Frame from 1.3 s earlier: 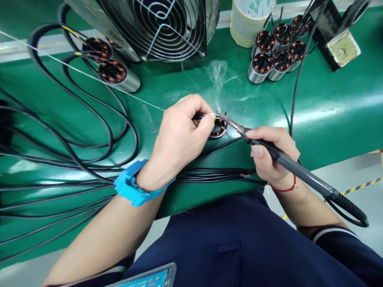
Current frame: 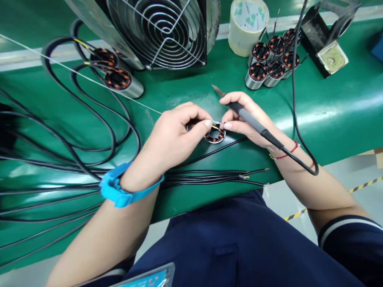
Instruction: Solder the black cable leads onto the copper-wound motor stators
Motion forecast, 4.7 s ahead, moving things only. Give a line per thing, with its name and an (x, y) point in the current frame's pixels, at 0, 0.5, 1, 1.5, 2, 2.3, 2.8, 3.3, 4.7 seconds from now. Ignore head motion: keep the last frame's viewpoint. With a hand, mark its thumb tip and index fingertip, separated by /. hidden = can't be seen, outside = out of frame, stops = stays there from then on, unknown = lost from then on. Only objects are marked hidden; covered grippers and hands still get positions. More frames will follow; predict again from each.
soldering iron: (247, 117) (240, 126) (242, 121) (245, 122) (246, 127) (245, 124) (237, 127) (242, 127) (236, 129)
solder wire: (129, 97) (125, 95) (124, 95) (121, 95) (114, 96) (108, 92) (107, 90) (111, 93) (116, 89)
copper-wound motor stator: (215, 133) (215, 137) (217, 135) (218, 134) (216, 133) (214, 133) (212, 135) (215, 136) (214, 142)
black cable with leads: (87, 171) (81, 172) (78, 171) (76, 172) (77, 176) (72, 177) (69, 175) (73, 174) (70, 177)
left hand: (208, 122)/(210, 128) (212, 130)/(210, 134) (210, 130)/(208, 134) (208, 126)/(207, 132) (206, 122)/(206, 129) (205, 123)/(204, 129) (203, 123)/(201, 130) (206, 126)/(207, 132) (202, 132)/(203, 140)
right hand: (219, 125)/(221, 103) (217, 138)/(214, 117) (214, 132)/(215, 101) (216, 126)/(217, 96) (223, 133)/(223, 109) (220, 133)/(220, 107) (215, 132)/(208, 101) (214, 130)/(219, 99) (211, 136)/(206, 108)

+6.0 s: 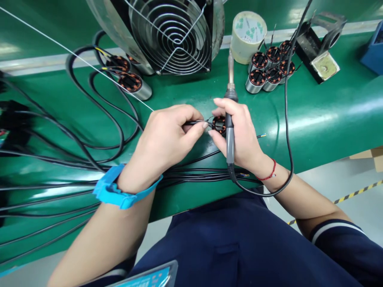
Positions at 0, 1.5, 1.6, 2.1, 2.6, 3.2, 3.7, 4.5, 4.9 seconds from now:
soldering iron: (230, 118) (231, 117) (231, 117) (232, 118) (236, 118) (236, 119) (241, 123) (237, 127) (235, 128)
solder wire: (121, 87) (133, 89) (133, 89) (137, 88) (138, 90) (154, 104) outside outside outside
copper-wound motor stator: (219, 124) (217, 117) (217, 117) (218, 118) (221, 119) (225, 116) (132, 80) (129, 81) (127, 78)
black cable with leads: (93, 168) (99, 166) (99, 167) (103, 169) (111, 167) (124, 165) (139, 157) (140, 152) (142, 150)
left hand: (202, 124)/(202, 128) (205, 123)/(207, 129) (204, 123)/(207, 129) (211, 124)/(209, 132) (210, 120)/(211, 127) (214, 124)/(215, 129) (128, 85)/(133, 86) (133, 83)/(139, 85) (127, 81)/(130, 75)
right hand: (213, 131)/(210, 103) (215, 119)/(206, 107) (216, 119)/(207, 110) (218, 120)/(210, 112) (224, 120)/(215, 103) (222, 117)/(220, 94) (231, 123)/(223, 107) (227, 125)/(217, 113) (227, 125)/(217, 114)

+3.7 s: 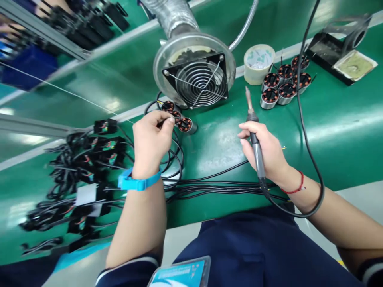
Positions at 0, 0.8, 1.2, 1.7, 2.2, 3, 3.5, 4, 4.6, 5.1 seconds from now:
soldering iron: (255, 140) (251, 144) (250, 145) (252, 143) (257, 140) (261, 145) (294, 153) outside (278, 104) (276, 139)
solder wire: (105, 109) (107, 106) (108, 108) (94, 113) (99, 110) outside (124, 120) (143, 136) (136, 149) (135, 131)
black cable with leads: (178, 171) (179, 168) (180, 166) (179, 172) (175, 171) (159, 178) stops
copper-wound motor stator: (269, 98) (269, 98) (269, 98) (269, 98) (269, 98) (269, 98) (269, 98) (269, 98) (269, 101) (231, 150)
left hand: (173, 120)/(175, 120) (176, 118)/(179, 118) (172, 117)/(174, 112) (162, 116)/(166, 116) (175, 124)/(176, 133) (120, 148)/(125, 158) (227, 170)/(226, 173) (226, 167)/(224, 169) (217, 162)/(216, 175) (226, 142)/(224, 151)
right hand: (246, 140)/(237, 129) (242, 142)/(232, 134) (242, 142)/(232, 134) (244, 143)/(234, 135) (246, 141)/(238, 132) (247, 139)/(243, 131) (269, 143)/(259, 126) (338, 119)/(363, 90) (272, 109)/(264, 102) (260, 145)/(256, 139)

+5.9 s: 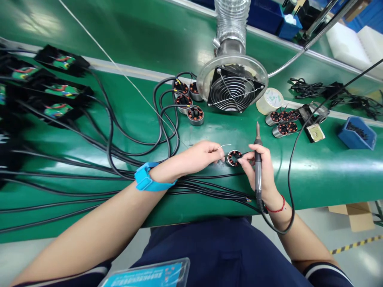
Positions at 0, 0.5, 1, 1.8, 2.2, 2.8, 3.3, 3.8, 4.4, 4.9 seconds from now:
soldering iron: (258, 161) (270, 153) (258, 151) (263, 155) (310, 174) (310, 174) (310, 176) (304, 175) (285, 174) (270, 179)
solder wire: (147, 101) (145, 101) (144, 99) (159, 128) (179, 137) (183, 137) (184, 138) (228, 133) (215, 117) (185, 106)
copper-wound motor stator: (235, 158) (234, 158) (234, 158) (242, 153) stops
black cable with leads: (221, 176) (221, 176) (221, 176) (231, 174) (241, 171) (258, 170) (258, 170) (284, 182) (261, 186) (220, 174)
left hand: (224, 155)/(222, 163) (222, 155)/(221, 162) (222, 155)/(220, 161) (229, 173)/(226, 170) (230, 173)/(222, 175) (229, 173)/(220, 171) (229, 172)/(220, 169) (273, 167)/(259, 180) (255, 174)/(242, 175) (232, 152)/(228, 156)
right hand: (239, 159)/(248, 147) (254, 151)/(262, 140) (241, 151)/(247, 137) (242, 161)/(256, 139) (290, 162)/(304, 150) (284, 164)/(301, 150) (288, 164)/(297, 151) (279, 169)/(294, 152) (257, 171)/(278, 157) (255, 174)/(261, 160)

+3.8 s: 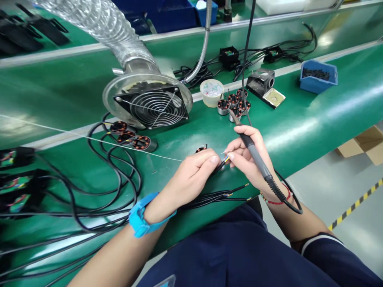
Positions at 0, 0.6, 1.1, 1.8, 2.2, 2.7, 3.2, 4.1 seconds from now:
soldering iron: (253, 149) (218, 162) (221, 169) (222, 177) (222, 177) (213, 166) (209, 147) (212, 146)
solder wire: (144, 151) (116, 145) (113, 143) (128, 150) (129, 151) (128, 151) (126, 150) (98, 148)
black cable with leads: (214, 171) (183, 190) (184, 186) (184, 193) (185, 193) (185, 192) (187, 191) (186, 184)
left hand: (220, 156)/(215, 174) (200, 173)/(192, 179) (189, 159)/(191, 164) (188, 158)/(191, 163) (187, 159)/(191, 162) (187, 158)/(190, 162) (187, 157)/(190, 161) (186, 155)/(191, 151)
right hand: (226, 156)/(235, 131) (196, 171)/(192, 152) (209, 171)/(207, 156) (210, 176)/(206, 170) (210, 177)/(206, 170) (205, 170)/(198, 149) (200, 156)/(188, 139) (201, 154)/(195, 138)

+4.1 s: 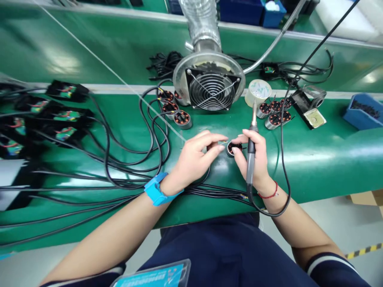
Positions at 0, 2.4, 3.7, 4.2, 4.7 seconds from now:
soldering iron: (251, 146) (285, 138) stops
solder wire: (156, 111) (197, 90) (195, 94) (196, 99) (198, 93)
black cable with leads: (207, 172) (207, 147) stops
bundle of black cables with control boxes: (239, 68) (195, 67) (173, 55) (161, 52) (148, 49)
left hand: (221, 144)/(225, 143) (192, 69)/(189, 67) (197, 71)/(203, 71) unknown
right hand: (235, 148)/(241, 132) (272, 131)/(283, 126) (271, 133)/(280, 129) (269, 133)/(274, 129) (269, 134)/(276, 129)

